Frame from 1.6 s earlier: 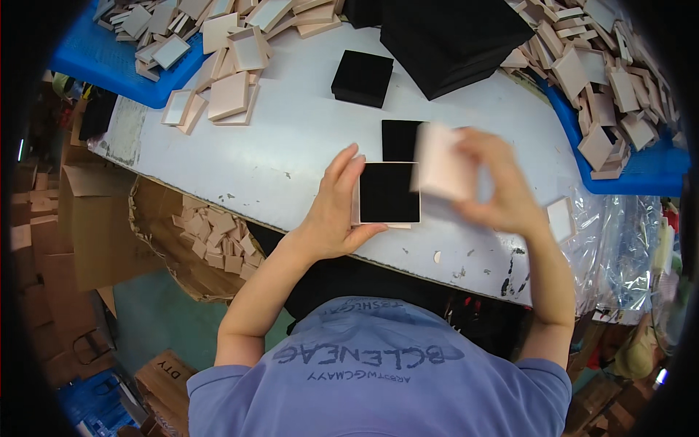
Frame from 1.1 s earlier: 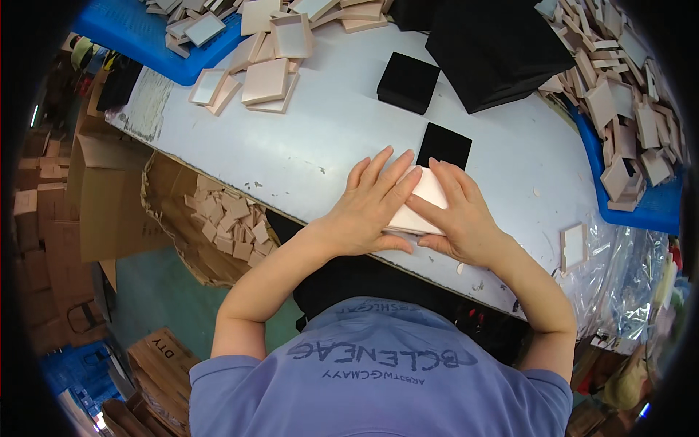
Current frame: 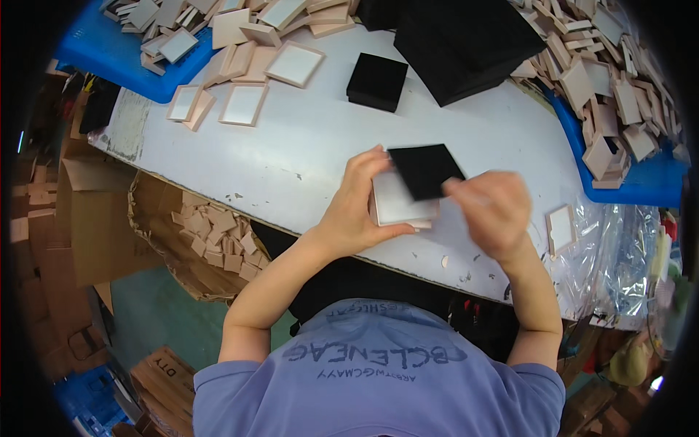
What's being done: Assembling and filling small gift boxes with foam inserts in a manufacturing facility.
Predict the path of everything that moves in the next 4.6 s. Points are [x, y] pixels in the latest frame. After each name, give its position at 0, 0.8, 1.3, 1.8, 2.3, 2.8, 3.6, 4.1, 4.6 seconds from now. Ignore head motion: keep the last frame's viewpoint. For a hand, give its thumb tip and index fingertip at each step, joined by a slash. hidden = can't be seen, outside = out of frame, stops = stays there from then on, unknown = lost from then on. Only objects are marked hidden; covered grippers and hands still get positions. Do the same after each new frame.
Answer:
black foam insert: [427, 172] [407, 191] [408, 192] [400, 200] hidden hidden hidden hidden hidden
pink box base: [403, 198] [406, 193] [406, 194] [403, 201] [392, 227] hidden hidden hidden hidden
pink box lid: [560, 229] [564, 227] [480, 168] [443, 175] [398, 201] [404, 196] hidden hidden hidden
pink box base: [244, 104] [244, 104] [244, 104] [244, 104] [244, 104] [263, 108] [403, 202] [416, 197] [415, 193]
black foam insert: [378, 76] [378, 76] [378, 76] [378, 76] [378, 76] [384, 78] [408, 154] [408, 197] [412, 191]
left hand: [405, 229]/[383, 160] [402, 231]/[417, 194] [392, 229]/[418, 220] [392, 232]/[395, 164] [390, 240]/[400, 173] [272, 128]/[262, 126] [405, 235]/[387, 172] [395, 237]/[406, 178] [402, 231]/[401, 182]
right hand: [467, 194]/[466, 184] [556, 243]/[563, 246] [507, 150]/[504, 159] [435, 216]/[447, 150] [400, 246]/[388, 190] [390, 102]/[393, 88] [446, 177]/[446, 171] [489, 173]/[502, 146] [578, 145]/[599, 154]

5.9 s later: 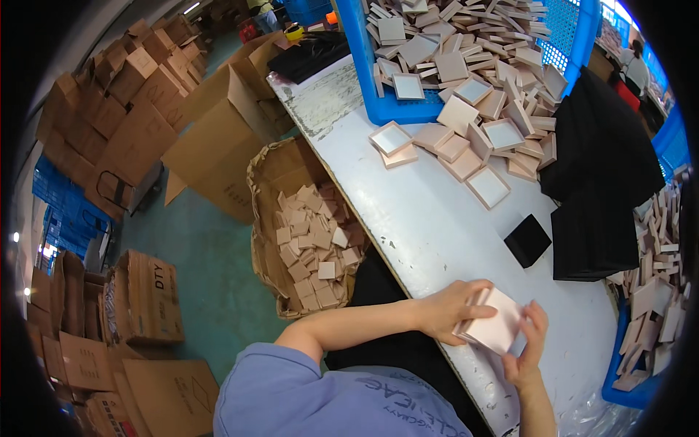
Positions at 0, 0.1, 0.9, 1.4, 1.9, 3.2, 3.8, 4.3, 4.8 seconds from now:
pink box lid: [495, 320] [474, 300] hidden hidden hidden hidden hidden hidden hidden
pink box base: [390, 139] [390, 139] [393, 138] [473, 249] [487, 311] [480, 329] [489, 325] stops
black foam insert: [530, 239] [530, 239] [530, 239] [530, 239] [528, 235] [501, 318] [490, 323] stops
black foam insert: hidden hidden hidden hidden hidden [511, 286] [526, 256] stops
left hand: [460, 339]/[494, 310] [449, 328]/[462, 290] [405, 153]/[390, 133] [466, 283]/[471, 239] [466, 334]/[495, 293] [460, 345]/[488, 296] [463, 349]/[495, 294] [458, 348]/[490, 325] [455, 349]/[502, 322]
right hand: [496, 355]/[514, 322] [515, 333]/[535, 304] [524, 274]/[537, 254] [527, 257]/[533, 255] [521, 255]/[526, 253] [507, 347]/[507, 337] [483, 356]/[484, 350] [625, 284]/[638, 270] [622, 233]/[635, 227]

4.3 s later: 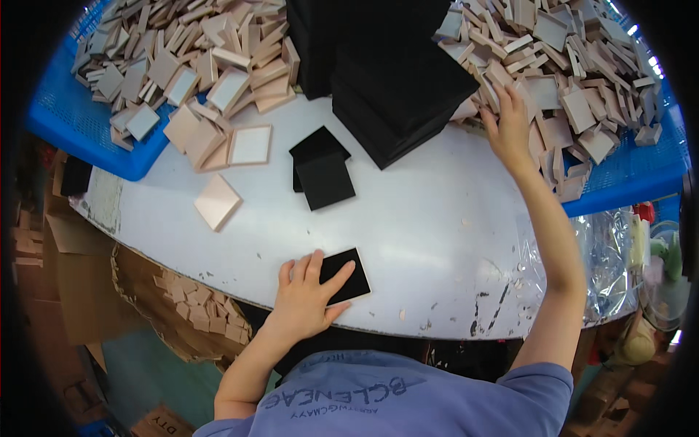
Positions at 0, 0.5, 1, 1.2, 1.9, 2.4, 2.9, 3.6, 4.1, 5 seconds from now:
pink box base: [343, 277] [348, 274] [352, 266] [354, 262] [320, 262] [329, 276] hidden hidden hidden hidden
black foam insert: [343, 275] [349, 272] [351, 265] [353, 261] [319, 261] [324, 278] hidden hidden hidden hidden
pink box lid: hidden hidden [517, 95] [514, 98] [400, 209] [356, 243] [352, 257] [344, 261] stops
pink box base: [217, 202] [217, 202] [217, 202] [217, 202] [217, 202] [217, 202] [217, 202] [279, 251] [343, 272] [310, 287]
black foam insert: [325, 181] [325, 181] [325, 181] [325, 181] [325, 181] [325, 181] [325, 181] [323, 182] [346, 268] hidden
pink box lid: hidden hidden hidden hidden [484, 178] [484, 178] [484, 178] [484, 178] [484, 178] [335, 275]
left hand: [344, 304]/[351, 266] [344, 306]/[361, 252] [355, 294]/[357, 247] [359, 288]/[368, 260] [326, 290]/[324, 263] [332, 296]/[298, 250] [334, 293]/[320, 240] [298, 276]/[272, 225] [345, 301]/[314, 233] [340, 304]/[314, 257]
right hand: [481, 110]/[487, 88] [444, 67]/[458, 52] [492, 116]/[500, 117] [503, 133]/[506, 126] [414, 219]/[405, 187] [369, 278]/[343, 241] [355, 301]/[328, 268] [339, 179]/[320, 158] [364, 296]/[350, 288] [354, 303]/[329, 265]

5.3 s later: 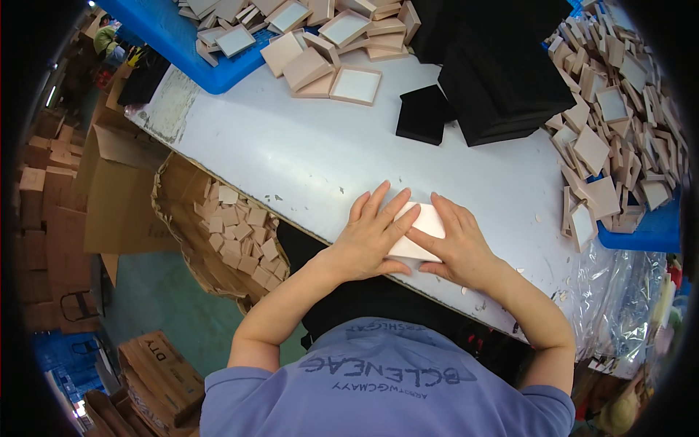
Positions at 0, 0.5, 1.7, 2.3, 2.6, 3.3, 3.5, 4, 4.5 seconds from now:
pink box base: [356, 85] [355, 94] [427, 230] [431, 236] [430, 236] hidden hidden hidden hidden
black foam insert: [427, 105] [423, 114] [425, 225] [429, 234] [428, 234] hidden hidden hidden hidden
pink box lid: [603, 197] [603, 197] [603, 197] [562, 173] [485, 220] [422, 234] stops
black foam insert: hidden hidden [417, 140] [417, 140] [417, 140] [417, 140] [417, 140] [414, 141] [456, 126]
pink box base: [307, 68] [307, 68] [307, 68] [307, 68] [307, 68] [307, 68] [307, 68] [311, 77] [317, 95]
left hand: [405, 264]/[414, 208] [348, 118]/[346, 107] [415, 261]/[408, 197] [418, 267]/[413, 235] [418, 268]/[413, 234] [413, 270]/[424, 207] [406, 268]/[415, 199] [322, 84]/[308, 59] [382, 204]/[360, 135]
right hand: [426, 270]/[407, 231] [427, 138]/[425, 107] [418, 263]/[412, 247] [571, 192]/[573, 179] [491, 237]/[504, 209] [423, 280]/[421, 222] [427, 277]/[424, 220] [417, 169]/[425, 155] [474, 162]/[476, 149]

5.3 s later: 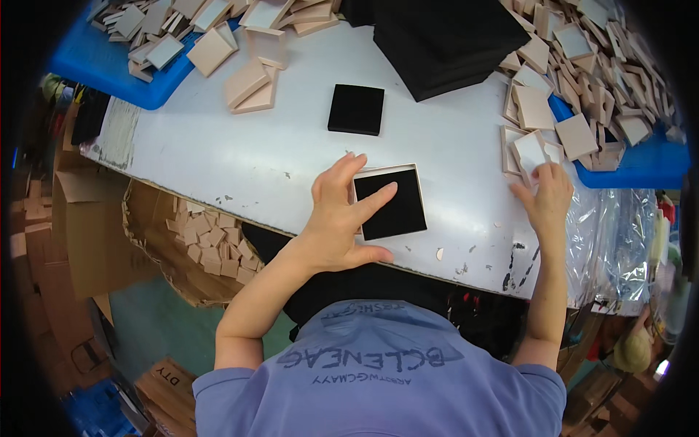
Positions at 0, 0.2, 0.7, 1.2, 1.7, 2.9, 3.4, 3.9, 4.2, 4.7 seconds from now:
pink box base: [388, 201] [387, 198] [383, 219] hidden hidden hidden hidden hidden hidden hidden
black foam insert: [390, 204] [387, 198] [395, 228] hidden hidden hidden hidden hidden hidden hidden
pink box lid: [531, 156] [528, 146] [388, 191] [383, 201] [386, 202] hidden hidden hidden hidden hidden
pink box base: [247, 82] [247, 82] [247, 82] [247, 82] [250, 80] [386, 204] [386, 201] hidden hidden hidden
black foam insert: [356, 108] [356, 108] [356, 108] [356, 108] [352, 107] [387, 202] [386, 200] hidden hidden hidden
pink box lid: hidden [517, 151] [517, 151] [517, 151] [517, 151] [517, 147] [491, 140] [385, 203] stops
left hand: [388, 243]/[391, 191] [384, 234]/[401, 207] [380, 235]/[351, 167] [373, 247]/[389, 181] [274, 89]/[250, 59] [391, 245]/[386, 177] [388, 247]/[396, 210] [383, 250]/[365, 157] [386, 256]/[388, 175] [282, 112]/[278, 75]
right hand: [518, 175]/[529, 168] [529, 171]/[536, 165] [400, 159]/[400, 150] [390, 240]/[398, 163] [360, 138]/[362, 113] [491, 162]/[505, 155] [518, 133]/[510, 132] [398, 190]/[397, 163] [402, 203]/[397, 162] [383, 141]/[358, 131]

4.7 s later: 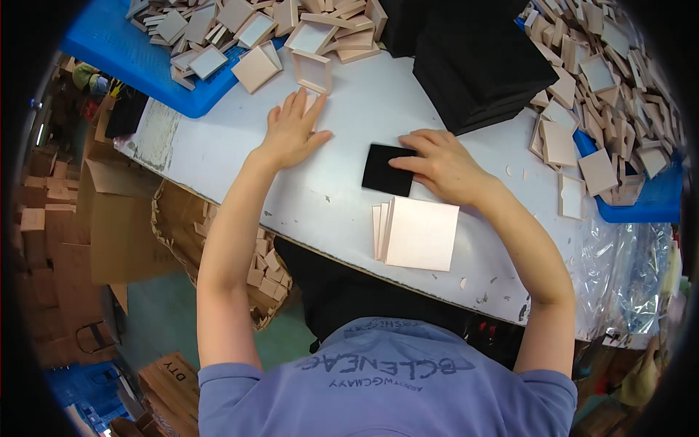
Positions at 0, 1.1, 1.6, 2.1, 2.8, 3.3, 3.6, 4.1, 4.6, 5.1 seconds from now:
pink box lid: [377, 233] hidden hidden hidden hidden hidden [399, 271] [399, 277] [320, 274] hidden
pink box base: [300, 113] [418, 235] [423, 234] [395, 245] hidden hidden hidden hidden hidden hidden
black foam insert: [389, 169] [422, 232] [425, 231] hidden hidden hidden hidden hidden hidden hidden
pink box lid: [558, 143] [558, 143] [552, 137] [424, 222] [423, 227] [423, 229] [375, 230] [381, 240] [281, 262] hidden
left hand: [325, 134]/[324, 97] [412, 287]/[401, 195] [417, 280]/[412, 248] [415, 273]/[396, 190] [416, 271]/[408, 180] [402, 263]/[420, 217] [384, 272]/[360, 221] [389, 274]/[360, 239] [277, 285]/[274, 239] [258, 168]/[223, 135]
right hand: [420, 172]/[398, 161] [462, 232]/[457, 213] [534, 145]/[559, 126] [428, 274]/[413, 220] [425, 273]/[415, 227] [424, 285]/[412, 227] [426, 234]/[428, 184] [423, 268]/[421, 223] [352, 275]/[335, 225] [427, 198]/[419, 165]

